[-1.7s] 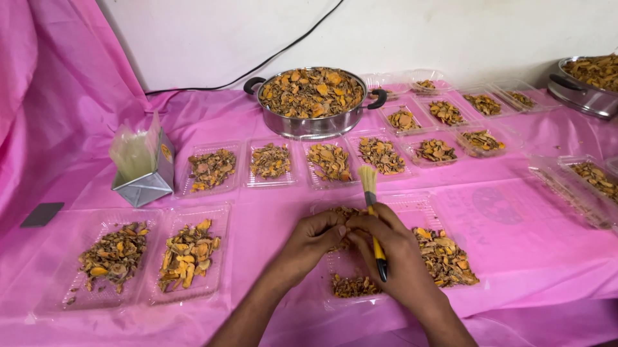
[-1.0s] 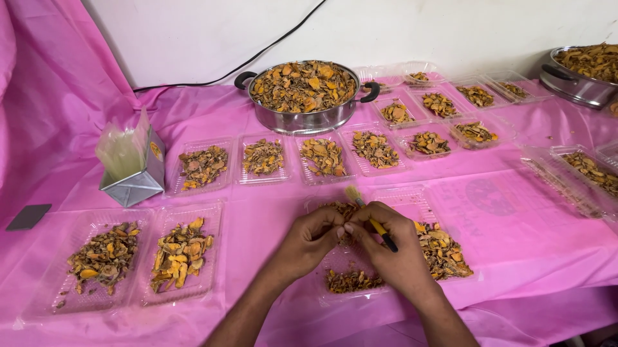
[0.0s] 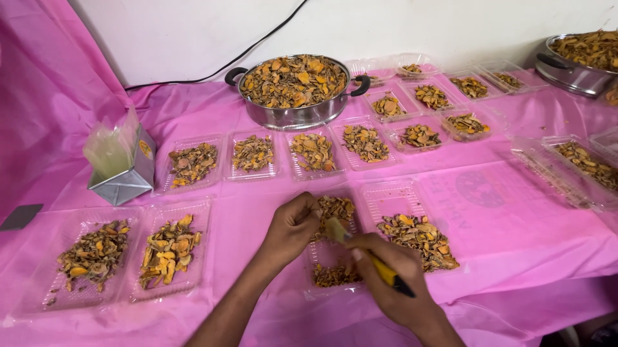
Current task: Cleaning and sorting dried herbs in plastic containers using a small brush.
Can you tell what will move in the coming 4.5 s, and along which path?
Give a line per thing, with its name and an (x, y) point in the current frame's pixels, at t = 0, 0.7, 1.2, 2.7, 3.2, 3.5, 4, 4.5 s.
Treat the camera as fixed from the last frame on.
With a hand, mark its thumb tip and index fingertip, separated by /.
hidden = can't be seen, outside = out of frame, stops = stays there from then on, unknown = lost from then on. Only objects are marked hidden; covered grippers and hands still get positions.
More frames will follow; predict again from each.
small brush with yellow and black handle: (371, 258) (336, 246) (336, 253) (402, 195) (417, 204) (397, 218) (368, 222) (387, 248)
small dried orange herb piece: hidden hidden hidden hidden hidden (348, 248) (342, 235) (324, 210)
left hand: (315, 218)/(317, 220) (301, 222)/(312, 212) (299, 226)/(305, 210) (346, 255)/(337, 267) (345, 269)/(340, 278) (347, 244)/(339, 254) (339, 236)/(340, 241) (321, 221)/(329, 219)
right hand: (355, 254)/(343, 248) (364, 268)/(322, 274) (335, 279)/(327, 286) (383, 202)/(367, 197) (401, 211)/(385, 207) (368, 236)/(363, 231) (346, 235)/(345, 238) (388, 245)/(367, 232)

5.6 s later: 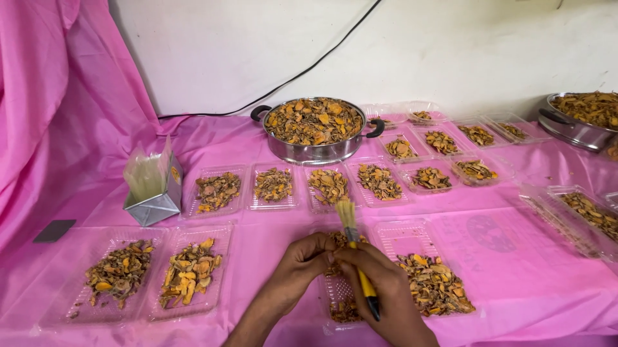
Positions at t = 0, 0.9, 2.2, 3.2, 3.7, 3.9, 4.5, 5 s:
small brush with yellow and black handle: (358, 260) (368, 256) (393, 314) (382, 305) (429, 290) (428, 287) (401, 285) (399, 285)
left hand: (335, 257)/(337, 258) (333, 258)/(336, 264) (326, 263)/(335, 251) (322, 262)/(331, 267) (328, 269)/(346, 265) (326, 310)/(365, 297) (334, 311)/(378, 315) (331, 316)/(355, 326)
right hand: (345, 267)/(334, 253) (354, 256)/(345, 250) (402, 334)/(384, 315) (381, 314)/(362, 298) (414, 294)/(408, 278) (414, 288)/(408, 274) (390, 287)/(384, 273) (387, 287)/(382, 272)

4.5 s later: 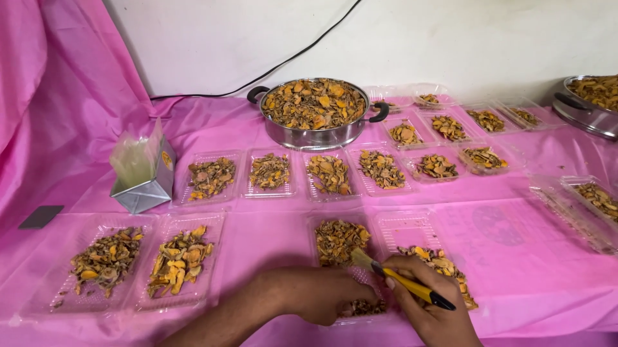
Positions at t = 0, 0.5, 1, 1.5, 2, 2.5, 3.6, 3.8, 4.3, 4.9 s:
small brush with yellow and black handle: (401, 280) (398, 279) (399, 283) (412, 281) (388, 324) (391, 325) (443, 290) (435, 290) (434, 290) (425, 291)
left hand: (329, 305)/(375, 310) (326, 310)/(351, 321) (325, 305)/(352, 319) (342, 295)/(388, 302) (321, 259)/(328, 252) (327, 260)/(329, 257) (350, 312)/(360, 301) (356, 312)/(353, 311) (359, 317)/(362, 314) (371, 317)/(389, 314)
right hand: (389, 281)/(383, 267) (386, 281)/(381, 265) (385, 280)/(381, 265) (399, 277)/(394, 263) (370, 331)/(358, 326) (379, 335)/(366, 333) (427, 292)/(417, 281) (418, 295)/(409, 283) (420, 293)/(410, 281) (413, 291)/(403, 278)

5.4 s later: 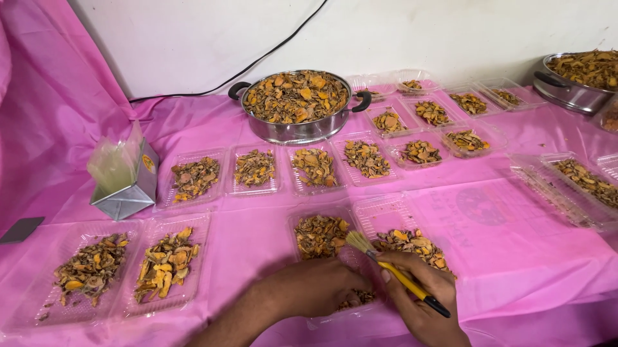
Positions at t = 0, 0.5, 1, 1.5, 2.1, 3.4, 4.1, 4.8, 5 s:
small brush with yellow and black handle: (397, 274) (395, 274) (397, 271) (409, 275) (409, 310) (443, 312) (433, 312) (396, 317) (419, 312)
left hand: (339, 294)/(387, 297) (345, 296)/(370, 297) (359, 299)/(360, 304) (334, 294)/(352, 292) (336, 268)/(343, 273) (350, 284)/(352, 290) (347, 277)/(352, 280) (335, 265)/(345, 260) (318, 240)/(335, 229)
right hand: (386, 273)/(379, 259) (384, 272)/(377, 257) (387, 271)/(380, 258) (396, 273)/(391, 258) (408, 306)/(404, 290) (429, 308)/(422, 288) (423, 312)/(423, 298) (385, 320)/(377, 303) (402, 303)/(397, 288)

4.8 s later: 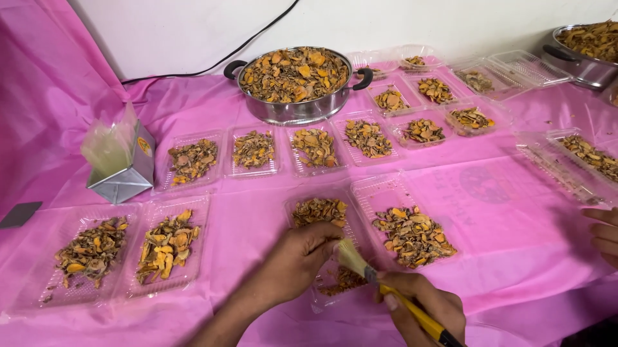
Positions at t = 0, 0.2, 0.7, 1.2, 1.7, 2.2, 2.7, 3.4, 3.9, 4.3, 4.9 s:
small brush with yellow and black handle: (398, 295) (421, 289) (373, 280) (361, 291) (367, 267) (381, 248) (365, 261) (410, 258) (365, 266) (410, 259) (364, 267)
left hand: (336, 246)/(347, 241) (319, 221)/(336, 210) (302, 229)/(320, 209) (294, 229)/(310, 203) (292, 220)/(306, 205) (293, 216)/(309, 208) (296, 216)/(309, 213) (331, 260)/(345, 236) (296, 253)/(319, 245) (319, 271)/(328, 262) (305, 250)/(316, 246)
right hand: (388, 297)/(379, 282) (404, 281)/(399, 266) (362, 290)/(350, 271) (349, 301)/(331, 300) (354, 277)/(343, 280) (377, 258)/(355, 256) (349, 267)/(342, 269) (397, 253)/(387, 246) (353, 269)/(344, 265) (393, 260)/(381, 254) (352, 268)/(343, 259)

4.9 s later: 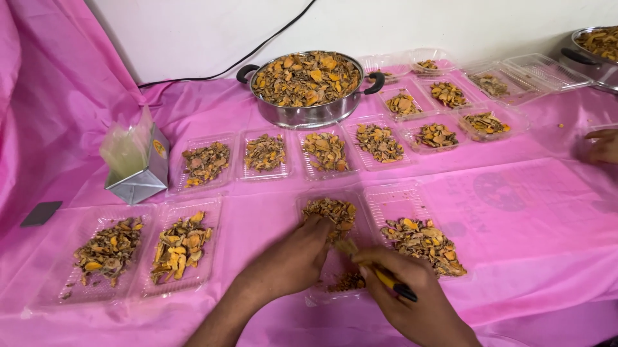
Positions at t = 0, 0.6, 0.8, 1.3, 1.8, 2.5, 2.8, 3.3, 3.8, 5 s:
small brush with yellow and black handle: (375, 270) (376, 274) (382, 279) (381, 269) (393, 270) (436, 281) (447, 277) (416, 266) (411, 259) (418, 265)
left hand: (315, 251)/(326, 247) (316, 254)/(326, 258) (308, 257)/(318, 259) (306, 255)/(320, 253) (308, 250)/(320, 251) (312, 269)/(320, 270) (317, 276)/(332, 284) (337, 275)/(377, 276) (332, 273)/(374, 269) (352, 280)/(367, 278)
right hand: (363, 270)/(353, 262) (361, 274)/(350, 264) (368, 285)/(358, 277) (367, 269)/(356, 263) (379, 269)/(366, 264) (421, 277)/(408, 272) (437, 273)/(423, 260) (409, 265)/(406, 246) (402, 260)/(400, 242) (388, 286)/(380, 282)

